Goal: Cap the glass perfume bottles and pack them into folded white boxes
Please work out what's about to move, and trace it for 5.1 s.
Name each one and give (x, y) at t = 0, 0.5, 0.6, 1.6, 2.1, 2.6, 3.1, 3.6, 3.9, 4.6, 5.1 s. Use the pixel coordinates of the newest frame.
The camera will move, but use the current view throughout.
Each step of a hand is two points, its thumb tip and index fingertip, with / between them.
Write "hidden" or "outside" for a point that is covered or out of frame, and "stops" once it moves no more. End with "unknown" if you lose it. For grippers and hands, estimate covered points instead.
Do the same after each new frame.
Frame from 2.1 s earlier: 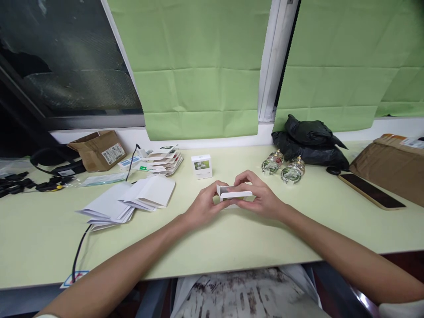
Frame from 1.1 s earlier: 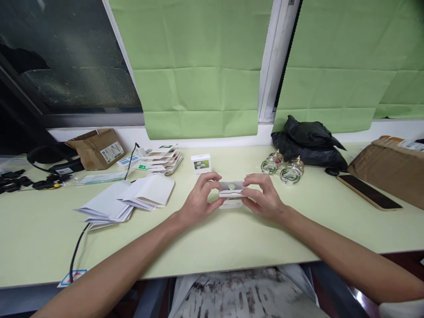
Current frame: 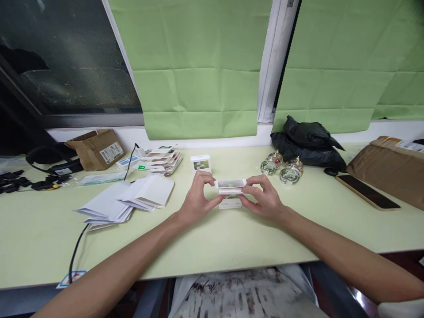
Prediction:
left hand: (222, 193)/(215, 185) (223, 193)/(218, 184) (223, 193)/(218, 182) (224, 194)/(222, 184) (223, 197)/(227, 192) (223, 199)/(224, 195) (223, 195)/(218, 181) (230, 206)/(226, 185) (229, 211)/(239, 189) (230, 208)/(233, 189) (235, 216)/(233, 187)
right hand: (244, 195)/(241, 193) (244, 191)/(239, 182) (242, 189)/(239, 179) (240, 191)/(237, 185) (240, 195)/(247, 177) (240, 197)/(243, 186) (246, 187)/(239, 182) (246, 189)/(238, 189) stops

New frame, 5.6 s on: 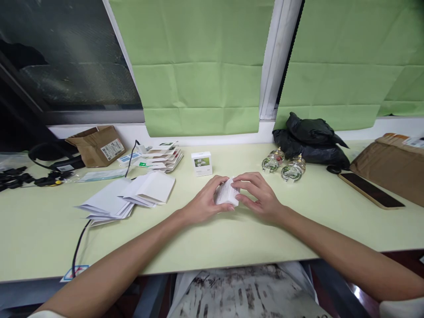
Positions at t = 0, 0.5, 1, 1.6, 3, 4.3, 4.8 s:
white perfume box with green picture: (227, 193) (227, 197) (232, 195) (234, 192) (234, 191) (235, 182) (241, 175)
white perfume box with green picture: (202, 164) (202, 164) (202, 164) (202, 164) (202, 164) (202, 165) (216, 173)
left hand: (235, 209)/(233, 182) (232, 200)/(236, 180) (229, 195)/(231, 181) (224, 190)/(226, 179) (227, 191)/(227, 179) (199, 169)/(197, 163) (210, 175)/(212, 168)
right hand: (238, 197)/(232, 187) (237, 203)/(231, 183) (237, 195)/(234, 182) (239, 187)/(237, 178) (238, 188)/(238, 177) (239, 185)/(238, 171) (244, 177)/(246, 161)

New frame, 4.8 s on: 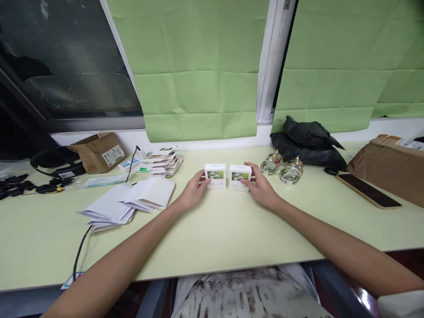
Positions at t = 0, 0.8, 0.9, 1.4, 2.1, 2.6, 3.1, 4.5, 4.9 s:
white perfume box with green picture: (240, 178) (239, 178) (239, 178) (239, 178) (231, 157) (228, 150) stops
white perfume box with green picture: (215, 177) (218, 178) (218, 178) (219, 178) (214, 158) (214, 151) stops
left hand: (210, 179)/(212, 172) (213, 181)/(214, 173) (213, 181)/(214, 173) (214, 183)/(210, 175) (212, 163)/(208, 158) (211, 155)/(208, 151) (211, 155)/(208, 149) (212, 157)/(207, 151) (216, 165)/(210, 155)
right hand: (244, 180)/(244, 164) (244, 179)/(243, 165) (244, 179)/(244, 165) (244, 180)/(248, 171) (235, 160)/(237, 156) (232, 154)/(235, 150) (230, 154)/(231, 149) (230, 154)/(232, 151) (230, 160)/(233, 154)

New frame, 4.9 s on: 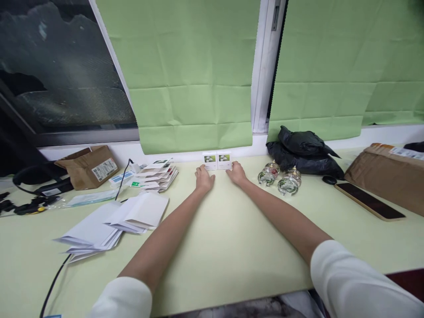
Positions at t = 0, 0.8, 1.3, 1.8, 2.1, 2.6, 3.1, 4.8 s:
left hand: (213, 176)/(206, 166) (212, 204)/(214, 200) (211, 205)/(216, 194) (212, 206)/(216, 199) (212, 206)/(216, 199) (212, 206)/(216, 199) (212, 207)/(215, 199) (170, 160)/(151, 157)
right hand: (228, 171)/(230, 164) (236, 201)/(232, 196) (237, 201)/(230, 199) (237, 204)/(230, 199) stops

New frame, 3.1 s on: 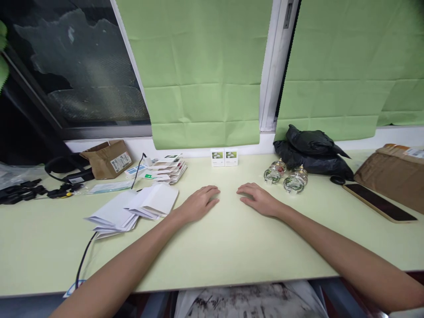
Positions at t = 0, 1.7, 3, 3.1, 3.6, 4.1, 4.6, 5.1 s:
folding white carton with dark green picture: (168, 158) (171, 156) (232, 193) (234, 194) (236, 194) (234, 193) (232, 193) (231, 193)
left hand: (218, 199)/(221, 193) (179, 155)/(162, 152) (224, 193)/(229, 187) (223, 194)/(230, 188) (225, 201)/(231, 188) (227, 207)/(236, 194) (224, 207)/(232, 195) (225, 208)/(231, 194)
right hand: (242, 199)/(237, 194) (242, 199)/(236, 194) (243, 189)/(241, 183) (247, 185)/(243, 180) (248, 186)/(245, 180) (246, 189)/(242, 187) (244, 194)/(236, 192) (242, 204)/(236, 191)

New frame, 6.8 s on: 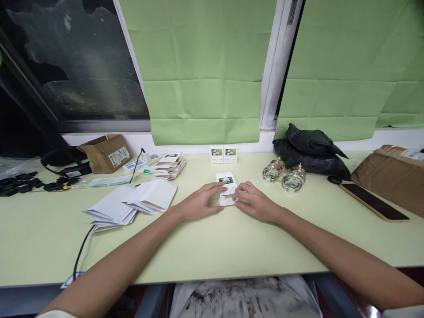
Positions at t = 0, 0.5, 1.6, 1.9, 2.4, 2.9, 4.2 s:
left hand: (221, 209)/(228, 190) (223, 202)/(227, 191) (222, 196)/(227, 190) (220, 195)/(226, 190) (220, 194)/(226, 190) (221, 195)/(226, 187) (220, 190)/(221, 182)
right hand: (238, 204)/(232, 202) (239, 200)/(230, 199) (236, 194)/(232, 190) (236, 194)/(232, 191) (236, 193)/(232, 191) (238, 194)/(234, 182) (239, 191)/(233, 183)

